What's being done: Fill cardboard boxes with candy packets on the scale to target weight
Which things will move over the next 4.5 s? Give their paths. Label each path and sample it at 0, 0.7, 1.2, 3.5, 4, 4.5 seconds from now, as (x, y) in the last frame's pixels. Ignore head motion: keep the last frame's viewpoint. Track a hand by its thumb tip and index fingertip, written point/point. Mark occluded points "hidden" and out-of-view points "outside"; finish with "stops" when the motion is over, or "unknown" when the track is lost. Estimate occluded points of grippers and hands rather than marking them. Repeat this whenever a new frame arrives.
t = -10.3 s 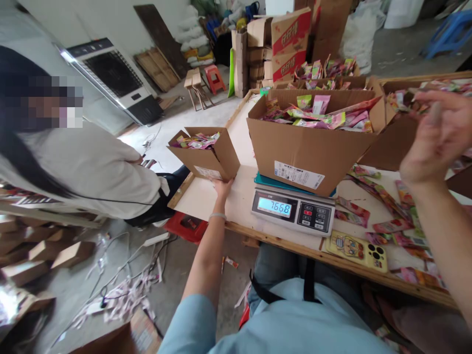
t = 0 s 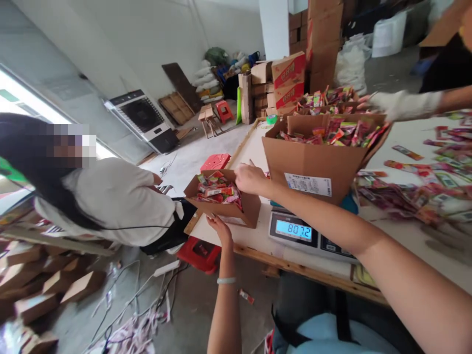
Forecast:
open cardboard box of candy: (223, 199) (227, 170) stops
open cardboard box of candy: (321, 160) (321, 160) (321, 160) (309, 171) (258, 185) (217, 196)
left hand: (214, 217)/(205, 216) (233, 225)/(218, 224) (234, 223)/(218, 221) (259, 182)/(260, 179) unknown
right hand: (233, 179)/(236, 180) (404, 204)/(397, 195) (357, 189)/(364, 185) unknown

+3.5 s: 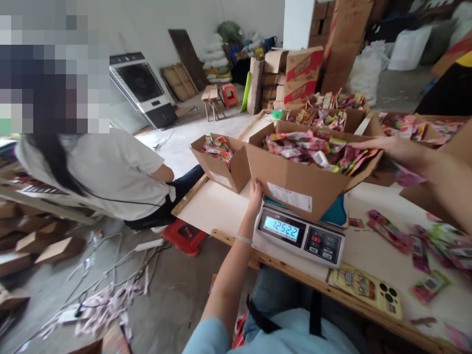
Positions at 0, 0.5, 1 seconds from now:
open cardboard box of candy: (308, 172) (255, 177) (210, 182)

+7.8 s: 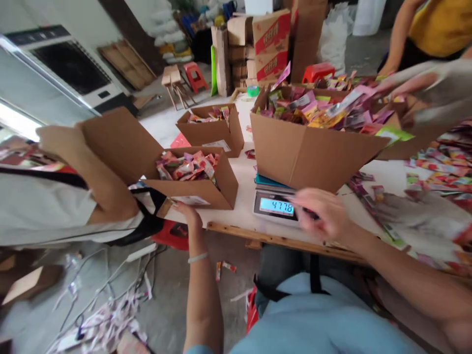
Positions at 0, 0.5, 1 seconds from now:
right hand: (293, 213)/(276, 201) (371, 200)/(393, 181) (331, 109)/(330, 86)

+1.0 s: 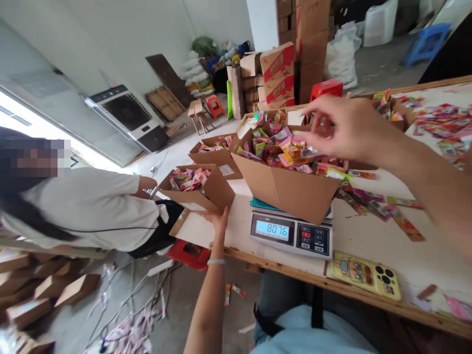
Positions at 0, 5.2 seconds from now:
right hand: (301, 149)/(303, 127) (359, 186)/(361, 178)

